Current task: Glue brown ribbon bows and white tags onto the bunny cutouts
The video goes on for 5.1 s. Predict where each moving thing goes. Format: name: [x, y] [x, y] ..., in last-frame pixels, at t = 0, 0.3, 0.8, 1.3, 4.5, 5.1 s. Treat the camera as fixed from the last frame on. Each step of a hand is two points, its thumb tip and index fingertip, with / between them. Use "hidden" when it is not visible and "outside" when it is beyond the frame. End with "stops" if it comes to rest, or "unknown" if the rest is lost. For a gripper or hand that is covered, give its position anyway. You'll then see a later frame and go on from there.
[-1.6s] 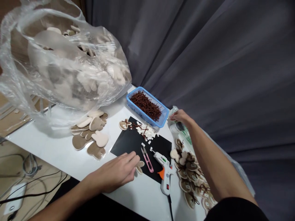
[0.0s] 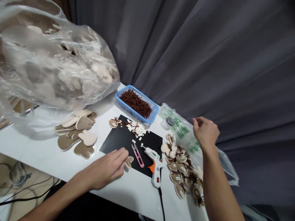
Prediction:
brown felt bunny cutout: [129, 162] [128, 160] [129, 159] [131, 158] [101, 185] [108, 149]
thin pale thread: [191, 119] [183, 147] [164, 167] [158, 183] [125, 167] outside
left hand: [123, 163]/[122, 167] [124, 162]/[123, 167] [126, 160]/[123, 165] [128, 159]/[124, 163] [99, 195]/[96, 183] [111, 153]/[98, 151]
right hand: [192, 120]/[192, 121] [184, 140]/[186, 148] [167, 167]/[164, 174] [161, 181]/[154, 189] outside outside

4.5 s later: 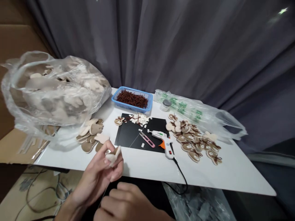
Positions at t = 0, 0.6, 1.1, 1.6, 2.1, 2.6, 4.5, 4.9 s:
brown felt bunny cutout: [113, 156] [113, 136] [117, 135] [119, 137] [123, 138] [123, 137] [132, 166] [129, 162]
thin pale thread: [130, 146] [126, 181] [130, 136] [120, 167] [133, 140] [132, 139] [149, 133] [138, 140]
left hand: [112, 159]/[111, 158] [115, 137]/[107, 140] [121, 137]/[112, 139] [123, 138]/[114, 141] [127, 138]/[118, 142] [126, 138]/[118, 142] [132, 170]/[134, 167] [131, 163]/[132, 162]
right hand: outside [129, 198]/[134, 214] [136, 176]/[135, 174] [122, 184]/[130, 197] [138, 196]/[143, 204] [124, 166]/[125, 180] outside [128, 195]/[144, 213]

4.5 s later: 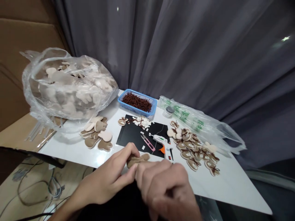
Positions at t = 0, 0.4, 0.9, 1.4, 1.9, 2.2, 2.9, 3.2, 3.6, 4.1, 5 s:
brown felt bunny cutout: [137, 161] [134, 157] [121, 154] [107, 157] [93, 161] [78, 161] [83, 154] [91, 151] [101, 151] [96, 148] [108, 155]
thin pale thread: [158, 131] [146, 138] [135, 143] [130, 137] [106, 147] [88, 154] [123, 142] [129, 143] [127, 147] [99, 169] [125, 143]
left hand: [138, 164]/[139, 162] [137, 158]/[137, 158] [117, 155]/[118, 154] [98, 159]/[98, 154] [88, 163]/[94, 160] [72, 162]/[79, 156] [83, 156]/[84, 151] [88, 153]/[90, 150] [101, 151]/[103, 148] [92, 149]/[95, 145] [107, 159]/[111, 154]
right hand: [147, 214]/outside [139, 180]/[151, 200] unknown

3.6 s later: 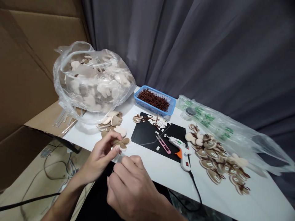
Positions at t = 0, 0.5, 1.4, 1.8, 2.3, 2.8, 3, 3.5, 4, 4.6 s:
brown felt bunny cutout: [120, 144] [116, 140] [126, 149] [134, 166] [131, 153] [134, 155] [132, 157] [139, 163] [137, 158] [145, 150]
thin pale thread: [147, 144] [119, 161] [145, 140] [145, 156] hidden hidden hidden [143, 153] [153, 145] [165, 135]
left hand: [121, 144]/[122, 141] [113, 141]/[115, 137] [126, 153]/[129, 148] [135, 166]/[135, 168] [133, 154]/[135, 152] [137, 157]/[138, 157] [136, 160]/[139, 162] [142, 164]/[139, 165] [135, 160]/[137, 158] [148, 152]/[147, 150]
right hand: [112, 175]/[113, 188] [119, 173]/[119, 188] [119, 167]/[116, 188] [148, 135]/[157, 156] [136, 157]/[134, 150] [142, 147]/[141, 152] [141, 143]/[142, 149] [136, 136]/[141, 140] [150, 143]/[151, 148] [148, 169]/[142, 176]

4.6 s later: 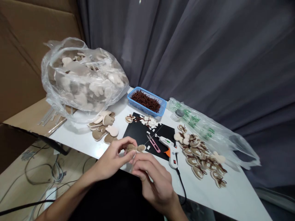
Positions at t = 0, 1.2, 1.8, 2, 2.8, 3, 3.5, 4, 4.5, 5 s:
brown felt bunny cutout: [135, 149] [135, 146] [141, 151] [142, 152] [148, 145] [146, 145] [146, 145] [147, 144] [147, 143] [144, 144]
thin pale thread: [154, 134] [152, 135] hidden hidden [160, 130] stops
left hand: [138, 151]/[138, 149] [138, 147]/[135, 145] [146, 154]/[144, 154] [147, 154]/[146, 155] [150, 146]/[146, 145] [150, 145]/[146, 144] [151, 145]/[145, 145] [152, 143]/[147, 144] [155, 145]/[149, 145] [148, 147]/[146, 147]
right hand: [137, 167]/[131, 174] [143, 158]/[134, 157] [150, 144]/[147, 151] [150, 143]/[147, 150] [153, 152]/[149, 152] [153, 153]/[147, 153] [153, 149]/[148, 148] [151, 149]/[150, 149] [152, 148]/[147, 148] [149, 146]/[148, 148]

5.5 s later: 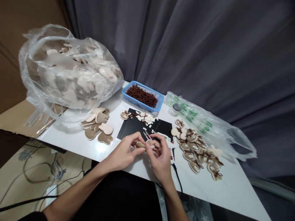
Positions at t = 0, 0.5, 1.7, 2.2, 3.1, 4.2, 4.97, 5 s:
brown felt bunny cutout: [144, 145] [151, 150] [146, 148] [147, 147] [147, 144] [145, 139] stops
thin pale thread: [157, 125] [161, 125] [163, 124] [163, 125] [161, 124] stops
left hand: [148, 148]/[144, 148] [156, 147]/[152, 145] [150, 144]/[146, 146] [150, 142]/[146, 143] [147, 142]/[143, 136] [147, 142]/[142, 141] stops
right hand: [146, 143]/[149, 138] [155, 147]/[159, 139] [146, 145]/[144, 146] [146, 143]/[144, 143] [149, 142]/[152, 141] [148, 142]/[149, 137] [148, 142]/[145, 144] [147, 143]/[145, 144]

